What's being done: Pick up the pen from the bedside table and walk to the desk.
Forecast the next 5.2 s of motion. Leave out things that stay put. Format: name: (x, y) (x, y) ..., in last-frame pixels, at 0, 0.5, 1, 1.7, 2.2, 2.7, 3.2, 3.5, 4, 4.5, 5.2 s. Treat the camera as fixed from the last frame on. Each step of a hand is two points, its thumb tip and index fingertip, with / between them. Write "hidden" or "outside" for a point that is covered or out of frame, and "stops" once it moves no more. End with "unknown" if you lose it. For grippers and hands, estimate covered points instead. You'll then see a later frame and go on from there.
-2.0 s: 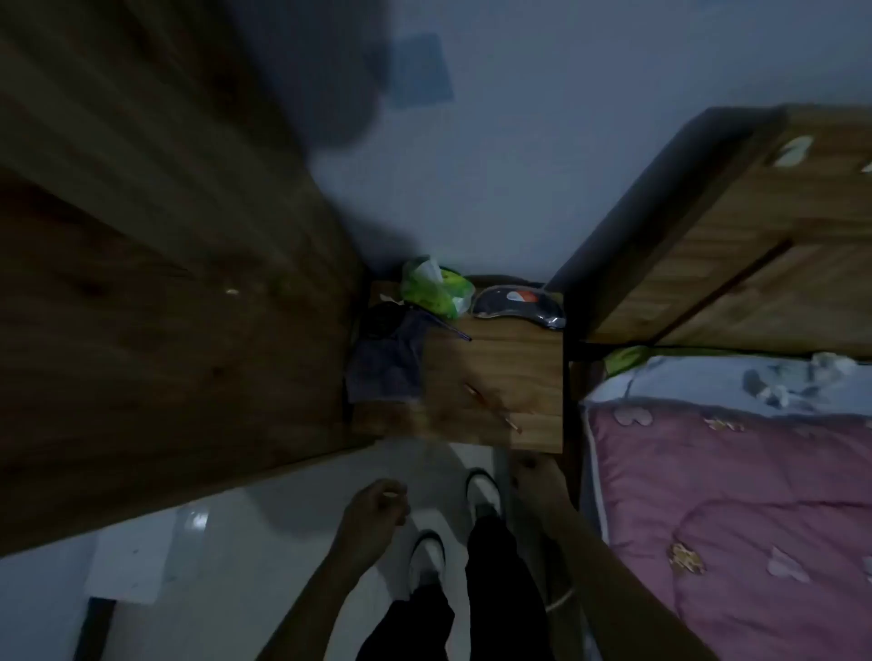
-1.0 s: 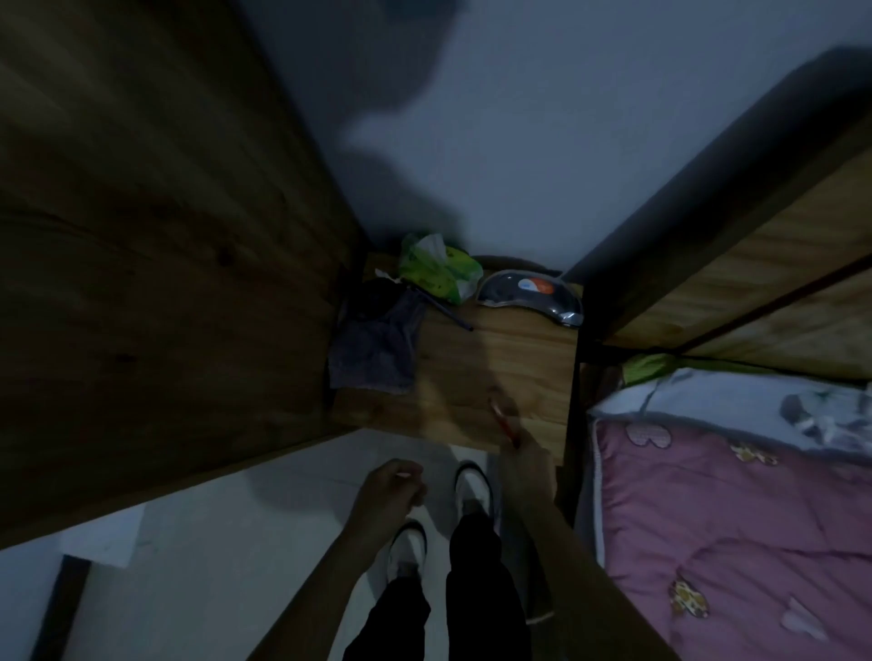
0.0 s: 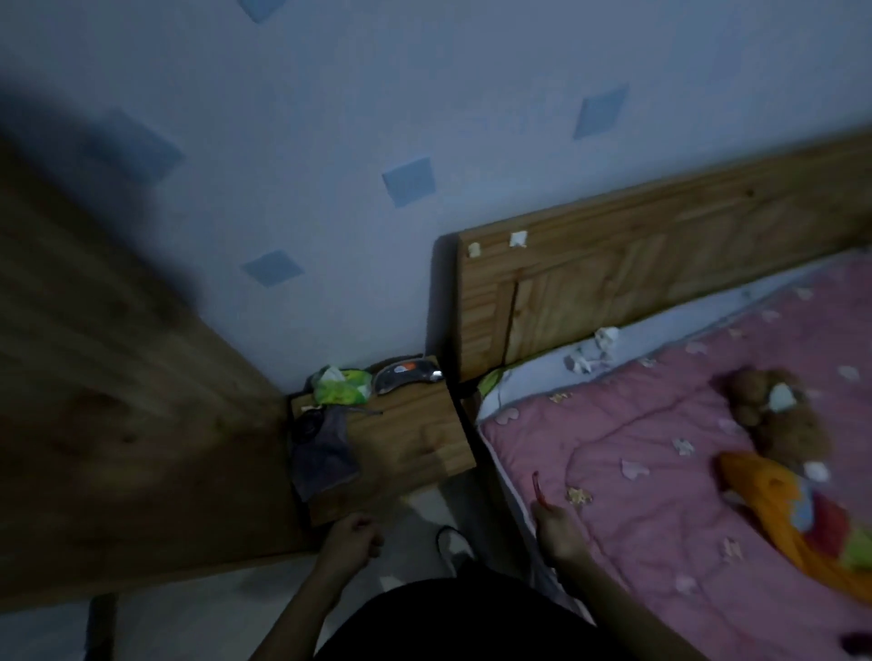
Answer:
red pen: (541, 499) outside outside outside hidden hidden hidden hidden hidden hidden hidden
left hand: (370, 533)/(378, 530) (382, 575)/(387, 585) outside outside outside unknown
right hand: (536, 509)/(528, 512) outside outside outside unknown

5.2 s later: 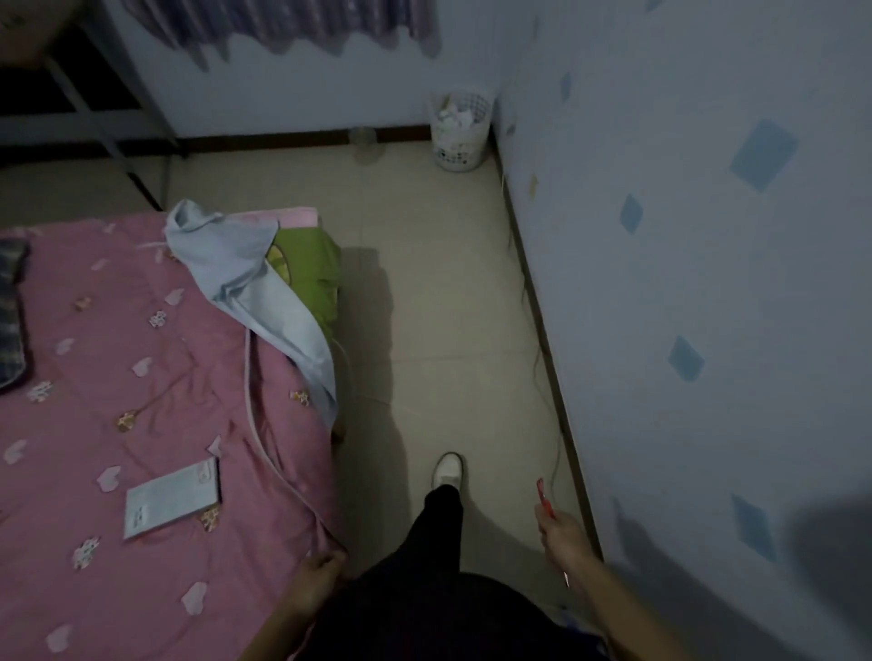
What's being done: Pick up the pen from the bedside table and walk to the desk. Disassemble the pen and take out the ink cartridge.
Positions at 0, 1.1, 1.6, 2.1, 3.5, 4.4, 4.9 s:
red pen: (548, 507) (495, 189) (454, 123) (431, 77) (236, 1) (85, 1) outside
left hand: (340, 566)/(349, 578) (372, 235)/(379, 231) (356, 161)/(361, 160) (326, 82)/(328, 84) (164, 36)/(167, 35) (113, 57)/(118, 57) outside/(2, 10)
right hand: (539, 506)/(540, 532) (489, 183)/(480, 195) (451, 128)/(454, 131) (430, 81)/(432, 84) (233, 3)/(239, 8) (87, 4)/(95, 4) outside/(19, 5)

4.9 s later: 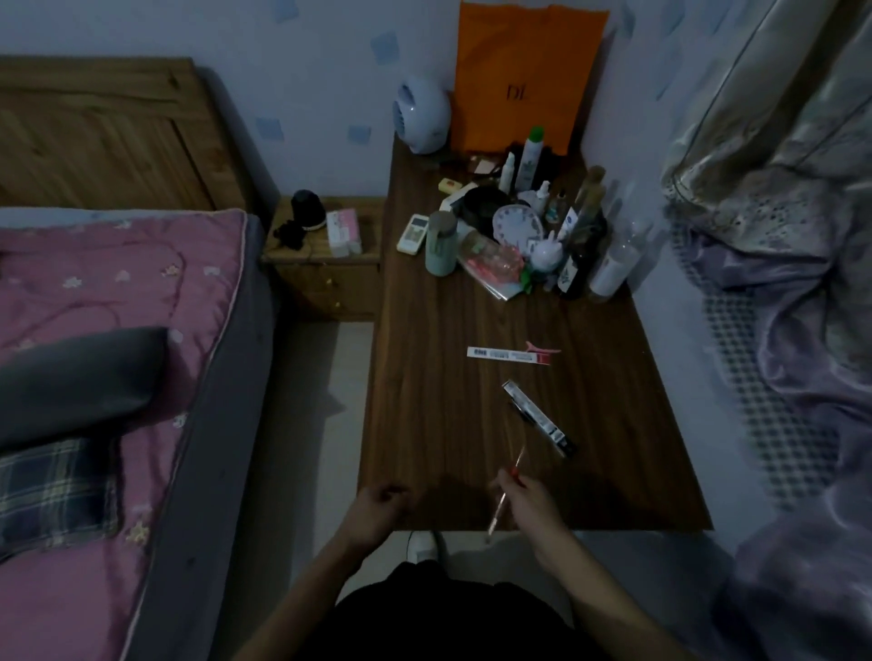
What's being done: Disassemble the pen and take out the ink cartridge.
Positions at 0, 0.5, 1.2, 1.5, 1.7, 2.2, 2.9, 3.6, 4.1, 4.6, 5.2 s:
red pen: (507, 491) (476, 439) (458, 437) (453, 443) (454, 441) (465, 423) (454, 429) (406, 442) (410, 429) (413, 444) (415, 439)
clear pen cap with red clip: hidden hidden hidden hidden hidden hidden hidden (527, 378) (492, 425) (494, 449) hidden
left hand: (407, 494)/(415, 497) (462, 439)/(464, 450) (458, 436)/(459, 460) (456, 435)/(454, 457) (454, 435)/(451, 466) (468, 416)/(466, 446) (454, 421)/(446, 446) (409, 437)/(401, 464) (412, 426)/(418, 453) (419, 439)/(423, 460) (419, 436)/(421, 459)
right hand: (501, 472)/(487, 486) (469, 435)/(470, 445) (456, 396)/(456, 419) (447, 408)/(447, 430) (453, 410)/(454, 429) (474, 377)/(470, 411) (457, 391)/(455, 421) (526, 358)/(526, 380) (470, 417)/(480, 419) (473, 453)/(491, 451) (479, 441)/(485, 439)

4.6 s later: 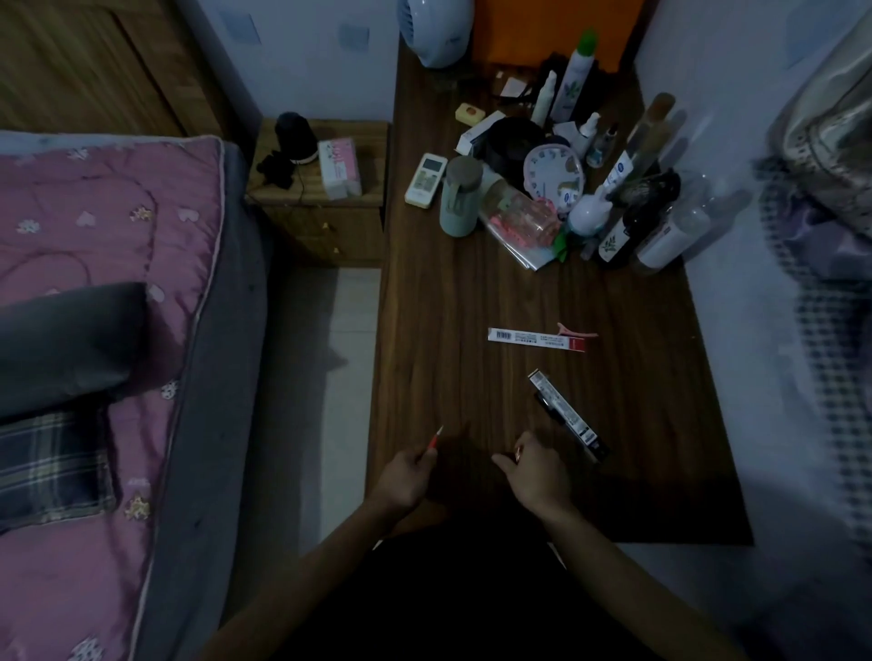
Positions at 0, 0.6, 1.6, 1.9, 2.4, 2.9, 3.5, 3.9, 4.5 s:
red pen: (428, 451) (431, 451) (501, 459) (501, 453) (481, 445) (479, 452) (473, 459) (470, 463) (449, 464)
small metal pen tip: hidden hidden (514, 436) (507, 430) (494, 420) (493, 429) (487, 436) (487, 437) (494, 440)
left hand: (434, 447)/(439, 468) (435, 450)/(437, 472) (504, 459)/(508, 487) (505, 452)/(511, 480) (484, 441)/(492, 468) (481, 449)/(489, 478) (474, 457)/(479, 486) (469, 459)/(476, 490) (451, 460)/(455, 487)
right hand: (493, 455)/(514, 453) (503, 447)/(509, 444) (513, 441)/(501, 437) (507, 432)/(503, 430) (495, 425)/(490, 420) (489, 434)/(483, 429) (481, 443)/(476, 439) (484, 442)/(478, 437) (491, 445)/(489, 439)

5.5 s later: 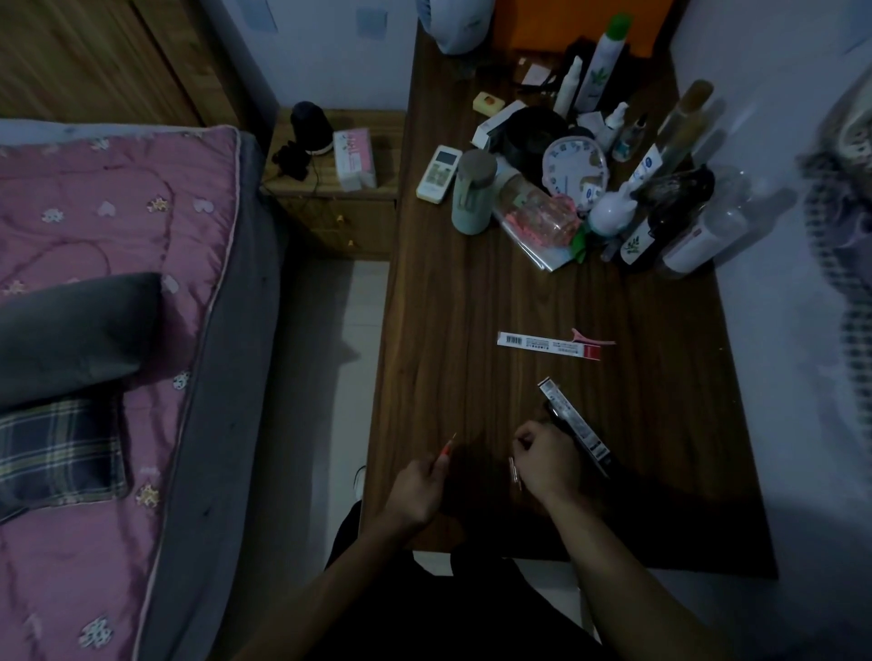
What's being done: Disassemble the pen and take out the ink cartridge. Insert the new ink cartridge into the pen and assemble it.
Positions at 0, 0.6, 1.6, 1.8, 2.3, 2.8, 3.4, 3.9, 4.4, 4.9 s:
red pen: (441, 458) (454, 457) (458, 480) (457, 479) (449, 463) (443, 456) (442, 456) (443, 489) stops
thin used ink cartridge: hidden hidden (487, 450) (527, 443) (553, 490) (547, 499) stops
white and red refill packet: (549, 346) (549, 346) (549, 346) (549, 346) (549, 346) (549, 346) (549, 346) (549, 346) (533, 345) (512, 394)
left hand: (447, 452)/(453, 483) (459, 458)/(461, 485) (468, 481)/(468, 509) (465, 480)/(476, 494) (455, 457)/(461, 479) (456, 461)/(440, 455) (461, 465)/(438, 449) (446, 459)/(452, 450) (456, 401)/(463, 399) (473, 364)/(482, 362)
right hand: (516, 444)/(512, 444) (507, 434)/(503, 433) (513, 416)/(503, 413) (555, 392)/(548, 388) (539, 450)/(543, 445) (532, 459)/(542, 457) (537, 460)/(541, 457) (545, 360)/(543, 356) (535, 348)/(533, 341) (494, 367)/(509, 351)

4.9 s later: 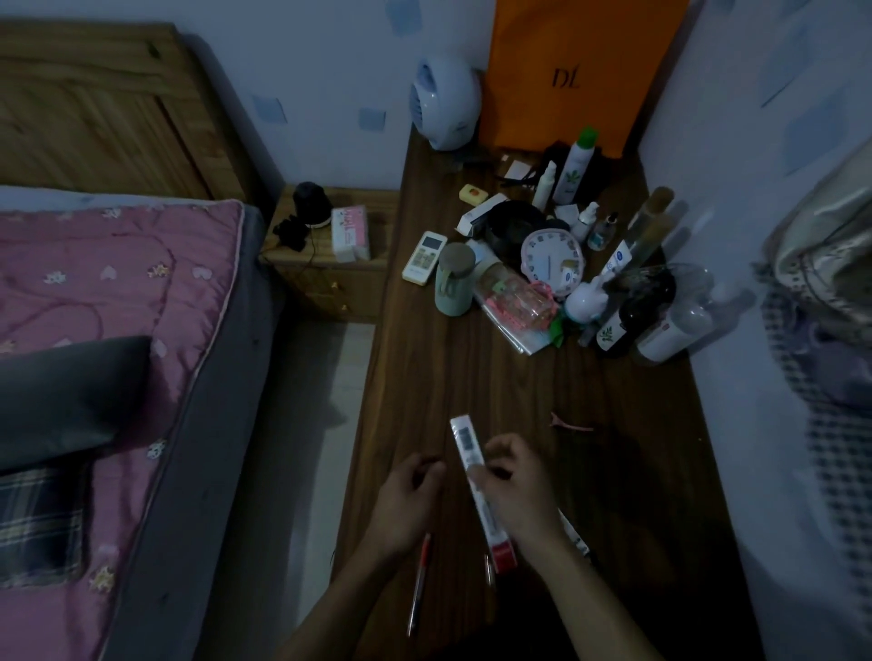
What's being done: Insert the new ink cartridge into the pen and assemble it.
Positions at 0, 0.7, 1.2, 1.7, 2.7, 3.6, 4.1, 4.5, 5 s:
white and red refill packet: (482, 493) (453, 600) (395, 596) (398, 586) (392, 567) (366, 578) (366, 576) (370, 603) (370, 603)
full red ink cartridge: hidden hidden hidden hidden (524, 540) (493, 579) (491, 594) (494, 589) (490, 607)
left hand: (443, 460)/(452, 459) (480, 560)/(491, 570) (463, 597)/(472, 562) (468, 612)/(464, 576) (448, 557)/(452, 520) (387, 548)/(376, 556) (383, 564)/(371, 546) (448, 564)/(448, 571) (481, 605)/(487, 622)
right hand: (464, 463)/(479, 448) (474, 558)/(465, 520) (496, 586)/(493, 571) (470, 606)/(468, 614) (578, 548)/(575, 537) (527, 532)/(523, 525) (523, 542)/(518, 538) (507, 557)/(500, 560) (495, 581)/(490, 594)

